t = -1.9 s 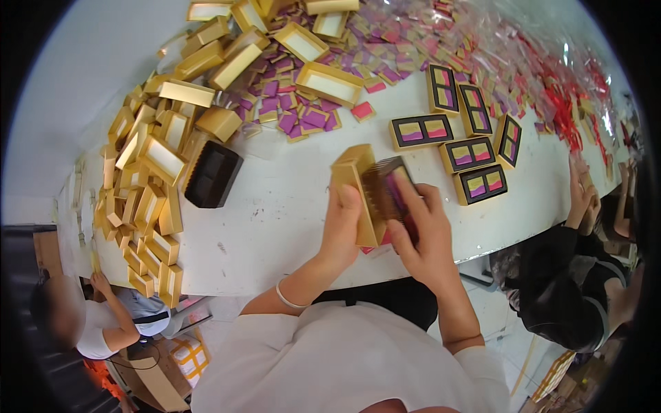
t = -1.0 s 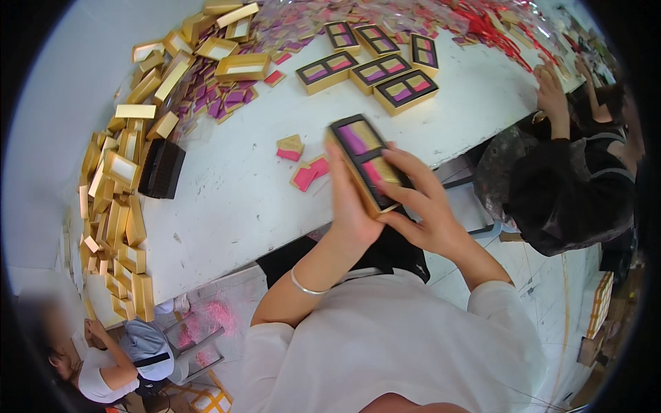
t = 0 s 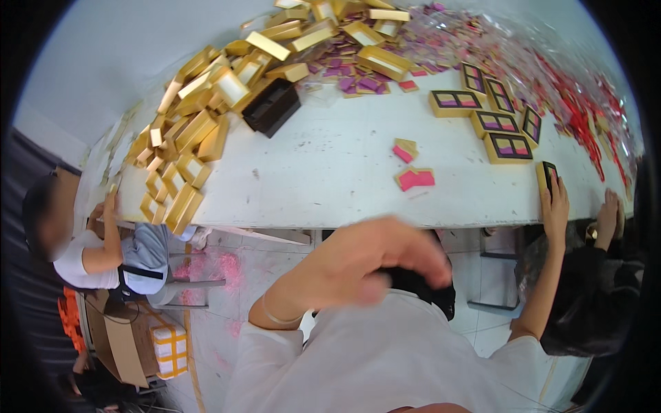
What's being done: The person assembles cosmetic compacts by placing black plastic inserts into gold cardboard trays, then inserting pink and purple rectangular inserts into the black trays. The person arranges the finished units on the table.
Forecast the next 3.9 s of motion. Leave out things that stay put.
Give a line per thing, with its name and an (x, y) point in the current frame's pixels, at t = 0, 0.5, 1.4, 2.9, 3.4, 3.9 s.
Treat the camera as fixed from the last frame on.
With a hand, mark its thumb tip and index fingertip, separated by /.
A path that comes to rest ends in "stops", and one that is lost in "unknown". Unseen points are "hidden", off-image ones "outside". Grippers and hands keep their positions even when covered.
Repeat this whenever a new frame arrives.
gold cardboard tray: (543, 181) (545, 163) hidden hidden hidden hidden
black insert filled with pink and purple pieces: (550, 178) (550, 157) hidden hidden hidden hidden
gold cardboard tray: hidden hidden hidden (365, 88) (376, 79) (376, 79)
gold cardboard tray: hidden hidden hidden (382, 126) (370, 111) (370, 111)
gold cardboard tray: hidden hidden hidden (367, 177) (412, 149) (412, 149)
left hand: (395, 287)/(439, 265) (139, 407)/(188, 411) (229, 117)/(228, 109) (413, 168)/(409, 147) (327, 147)/(321, 124) (302, 170)/(302, 131)
right hand: (545, 189)/(553, 174) (549, 162)/(554, 147) (264, 56)/(264, 36) (386, 100)/(388, 97) (287, 74)/(288, 69) (378, 139)/(375, 107)

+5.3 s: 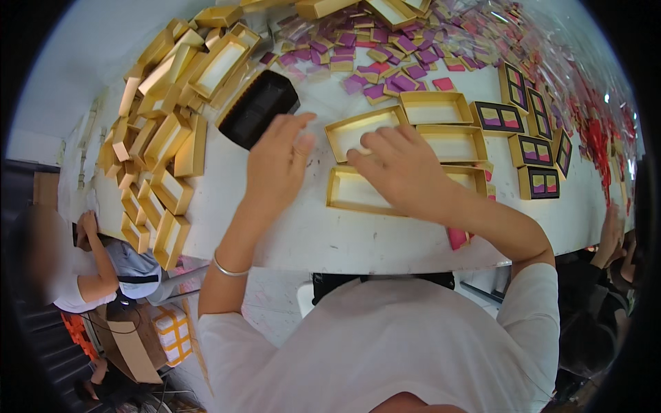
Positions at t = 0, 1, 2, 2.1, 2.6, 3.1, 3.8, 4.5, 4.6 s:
gold cardboard tray: hidden hidden (215, 63) (215, 63) (220, 38) (376, 218) (382, 220) stops
black plastic insert: hidden hidden hidden hidden hidden hidden (278, 74) (435, 110) (435, 111)
purple and gold rectangular piece: hidden hidden (274, 196) (254, 181) stops
left hand: (311, 132)/(311, 118) (397, 280)/(400, 264) (281, 202)/(272, 184) (261, 183)/(250, 171) (352, 216)/(359, 158) (356, 181)/(349, 132) (247, 92)/(238, 93) (417, 131)/(417, 87) (416, 131)/(414, 90)
right hand: (369, 169)/(356, 154) (471, 292)/(472, 293) (363, 88)/(348, 72) (277, 65)/(263, 56) (239, 42)/(258, 43) (386, 249)/(392, 239) (481, 139)/(487, 100) (459, 130)/(445, 102) (472, 136)/(453, 106)

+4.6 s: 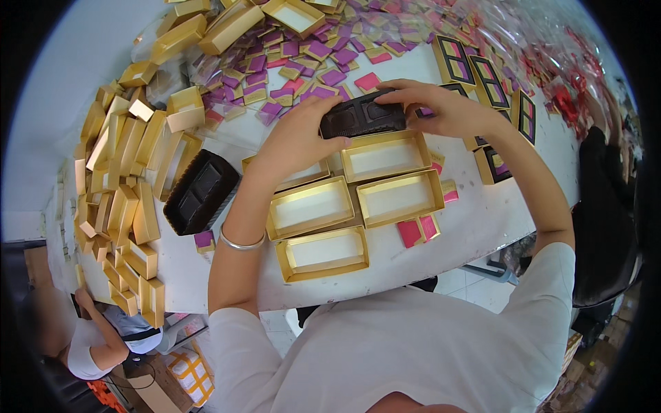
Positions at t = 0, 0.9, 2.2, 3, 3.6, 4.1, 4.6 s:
gold cardboard tray: (385, 157) (385, 157) (385, 157) (385, 157) (385, 157) (391, 182) (388, 180)
black plastic insert: hidden hidden hidden (372, 206) (397, 150) (390, 159) (386, 156)
left hand: (346, 145)/(337, 99) (348, 143)/(337, 99) (175, 172)/(155, 156) (371, 180)/(370, 187) (365, 184)/(350, 133) (364, 186)/(348, 140) (368, 188)/(345, 148)
right hand: (411, 132)/(381, 105) (391, 98)/(388, 98) (338, 173)/(331, 168) (418, 201)/(385, 175) (434, 169)/(408, 128) (443, 168)/(415, 149) (430, 172)/(410, 148)

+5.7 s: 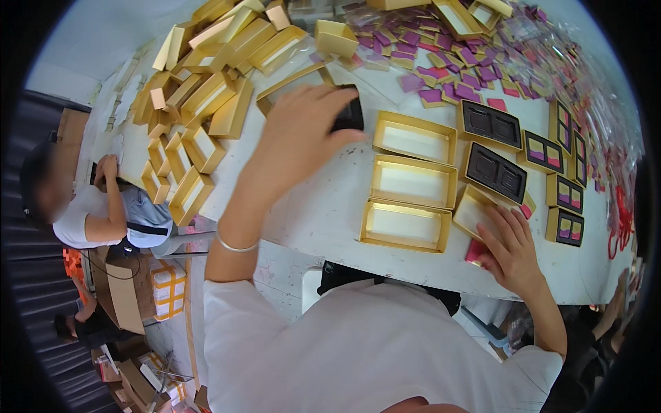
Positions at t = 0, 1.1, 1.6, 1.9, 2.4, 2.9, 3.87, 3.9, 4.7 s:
gold cardboard tray: (478, 214) (487, 232) (486, 243) (485, 243) (485, 242) hidden hidden hidden (491, 234)
black plastic insert: (343, 108) (532, 243) (500, 229) stops
left hand: (357, 133)/(352, 96) (459, 242)/(505, 201) (452, 239)/(490, 196) (453, 237)/(491, 202) (456, 236)/(499, 197) (461, 239)/(510, 212) (474, 238)/(504, 186) (478, 234)/(503, 174) (303, 154)/(277, 101)
right hand: (483, 257)/(481, 227) (526, 265)/(534, 227) (520, 257)/(513, 244) (515, 264)/(512, 251) (504, 260)/(511, 230) (516, 224)/(519, 231) (557, 214)/(558, 208) (564, 214)/(564, 209) (352, 129)/(355, 120)

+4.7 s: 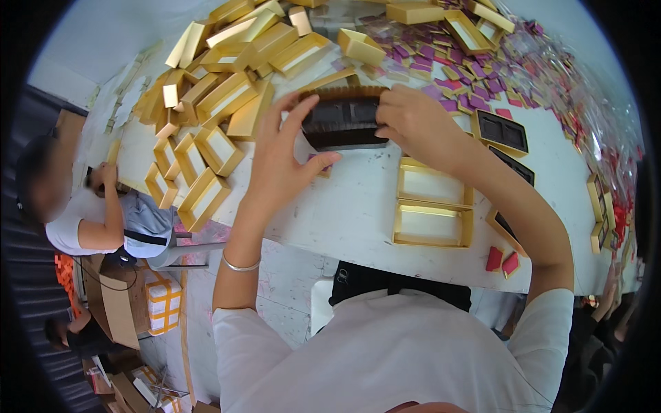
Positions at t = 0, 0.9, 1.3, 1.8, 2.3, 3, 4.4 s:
gold cardboard tray: (434, 184) (434, 184) (434, 184) (434, 184) (434, 184) hidden (423, 211)
black plastic insert: (345, 110) (444, 141) (433, 144) (434, 140) (439, 137) stops
black plastic insert: hidden hidden hidden hidden (345, 116) (444, 215) (423, 190)
left hand: (336, 155)/(315, 100) (399, 150)/(418, 114) (396, 152)/(416, 118) (396, 157)/(412, 118) (328, 144)/(326, 123) (426, 215)/(429, 192) (407, 214)/(414, 159)
right hand: (384, 133)/(387, 125) (469, 167)/(460, 136) (470, 158)/(463, 144) (460, 169)/(454, 138) (475, 163)/(472, 133) (488, 224)/(475, 205) (456, 213)/(448, 194)

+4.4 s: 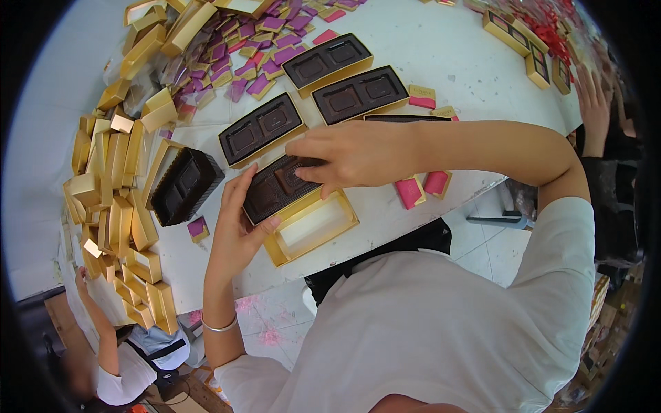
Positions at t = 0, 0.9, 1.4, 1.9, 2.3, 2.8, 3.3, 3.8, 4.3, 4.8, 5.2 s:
gold cardboard tray: (312, 228) (312, 228) (312, 228) (312, 228) (313, 205) (314, 229) (315, 227) (312, 227) (311, 213) (312, 227) (312, 227)
black plastic insert: (281, 186) (288, 172) stops
black plastic insert: hidden (179, 181) (154, 177) (317, 259) (327, 224) (313, 223) (314, 225) (309, 220) (310, 207) (309, 219) (309, 219)
pink and gold rectangular piece: (421, 97) (421, 97) (421, 97) (421, 97) (421, 97) (421, 97) (421, 97) (421, 97) (412, 93) (410, 40) (343, 59)
left hand: (282, 218)/(257, 164) (207, 200)/(168, 172) (183, 222)/(167, 217) (287, 251)/(310, 246) (327, 261)/(292, 216) (310, 259)/(294, 207) (305, 262)/(301, 220) (315, 265)/(293, 232) (343, 236)/(351, 204) (317, 84)/(304, 54) (322, 88)/(314, 59)
right hand: (327, 182)/(306, 171) (339, 152)/(302, 135) (328, 211)/(292, 231) (372, 239)/(340, 235) (386, 222)/(343, 206) (376, 211)/(343, 212) (381, 216)/(352, 208) (418, 193)/(404, 155) (432, 112)/(423, 90) (422, 51)/(411, 38) (356, 63)/(349, 59)

